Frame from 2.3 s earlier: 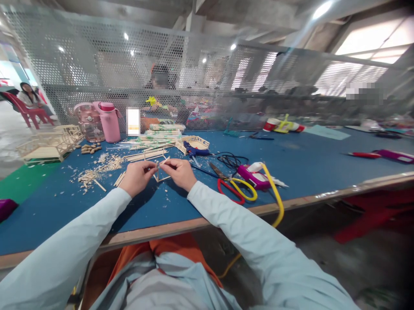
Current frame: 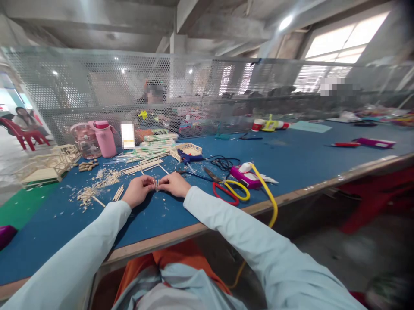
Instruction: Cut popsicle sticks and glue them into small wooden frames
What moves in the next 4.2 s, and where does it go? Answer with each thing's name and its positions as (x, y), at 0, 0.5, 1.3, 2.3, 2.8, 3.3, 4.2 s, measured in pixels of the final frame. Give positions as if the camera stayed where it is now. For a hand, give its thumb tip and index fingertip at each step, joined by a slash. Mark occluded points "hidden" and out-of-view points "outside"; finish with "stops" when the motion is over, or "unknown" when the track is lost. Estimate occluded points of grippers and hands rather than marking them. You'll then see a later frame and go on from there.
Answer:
left hand: (157, 186)/(155, 185) (156, 187)/(157, 182) (158, 183)/(157, 188) (155, 187)/(155, 191) (154, 187)/(155, 189) (154, 189)/(155, 190) (156, 191)/(156, 193)
right hand: (157, 188)/(156, 189) (157, 189)/(157, 189) (155, 189)/(156, 190) (155, 189)/(156, 191) (155, 190)/(155, 191) (161, 179)/(162, 182) (161, 190)/(164, 188)

